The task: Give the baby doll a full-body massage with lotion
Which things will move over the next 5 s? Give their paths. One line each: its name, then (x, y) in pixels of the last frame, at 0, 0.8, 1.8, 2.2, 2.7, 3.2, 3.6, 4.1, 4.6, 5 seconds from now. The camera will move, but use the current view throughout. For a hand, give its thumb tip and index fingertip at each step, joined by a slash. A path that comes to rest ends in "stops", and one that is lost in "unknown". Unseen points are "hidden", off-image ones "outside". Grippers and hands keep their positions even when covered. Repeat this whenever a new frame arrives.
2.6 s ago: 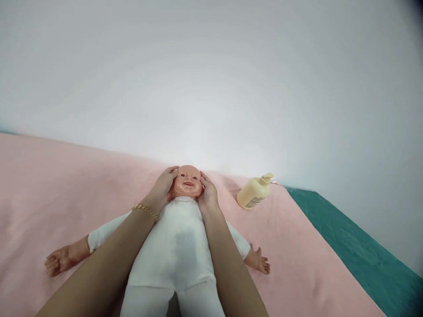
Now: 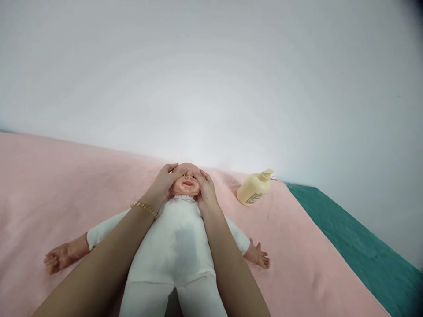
right hand: (194, 171)/(199, 170) (198, 171)/(199, 169) (194, 171)/(199, 170) (198, 172)/(199, 169) (199, 174)/(199, 169) (193, 188)/(202, 176) (189, 192)/(202, 175) (188, 191)/(201, 175) (197, 187)/(201, 175) (197, 187)/(200, 175)

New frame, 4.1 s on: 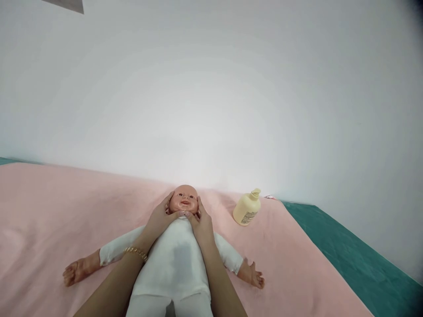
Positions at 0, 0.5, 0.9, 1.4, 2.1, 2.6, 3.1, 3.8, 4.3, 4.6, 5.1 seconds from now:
left hand: (185, 210)/(175, 192) (180, 207)/(172, 191) (178, 205)/(172, 191) (184, 208)/(172, 193) (182, 207)/(172, 192) (177, 203)/(172, 191) (184, 209)/(173, 192) (183, 207)/(173, 192) (177, 203)/(171, 190) (177, 204)/(170, 190) (184, 209)/(171, 191)
right hand: (186, 211)/(198, 196) (194, 207)/(198, 196) (193, 207)/(197, 196) (185, 211)/(198, 198) (188, 209)/(197, 196) (193, 205)/(195, 196) (186, 210)/(196, 197) (190, 207)/(196, 196) (194, 204)/(197, 197) (195, 204)/(197, 197) (186, 210)/(197, 197)

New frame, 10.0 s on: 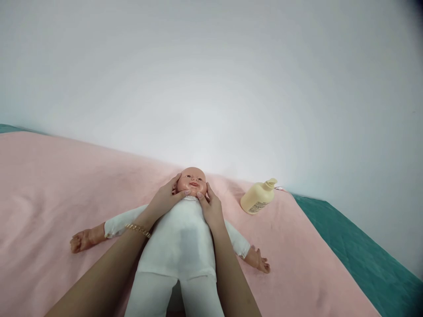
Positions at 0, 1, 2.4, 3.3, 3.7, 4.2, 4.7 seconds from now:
left hand: (191, 189)/(184, 174) (183, 178)/(186, 174) (192, 189)/(186, 175) (187, 182)/(183, 173) stops
right hand: (198, 190)/(207, 182) (205, 186)/(204, 180) (199, 190)/(206, 182) (203, 187)/(205, 181) (203, 186)/(206, 181) (203, 186)/(204, 181) (215, 188)/(219, 182)

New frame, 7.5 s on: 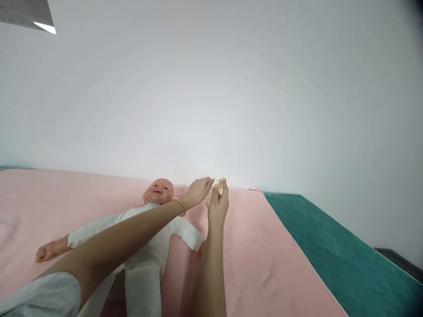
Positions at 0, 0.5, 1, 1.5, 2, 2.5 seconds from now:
left hand: (213, 178)/(209, 191) (138, 187)/(166, 179) (127, 231)/(139, 201) (118, 227)/(131, 221) (121, 223)/(111, 244) (127, 255)/(131, 261)
right hand: (217, 187)/(223, 179) (136, 192)/(155, 173) (130, 211)/(125, 199) (104, 260)/(101, 250) (138, 228)/(141, 214) (146, 228)/(157, 212)

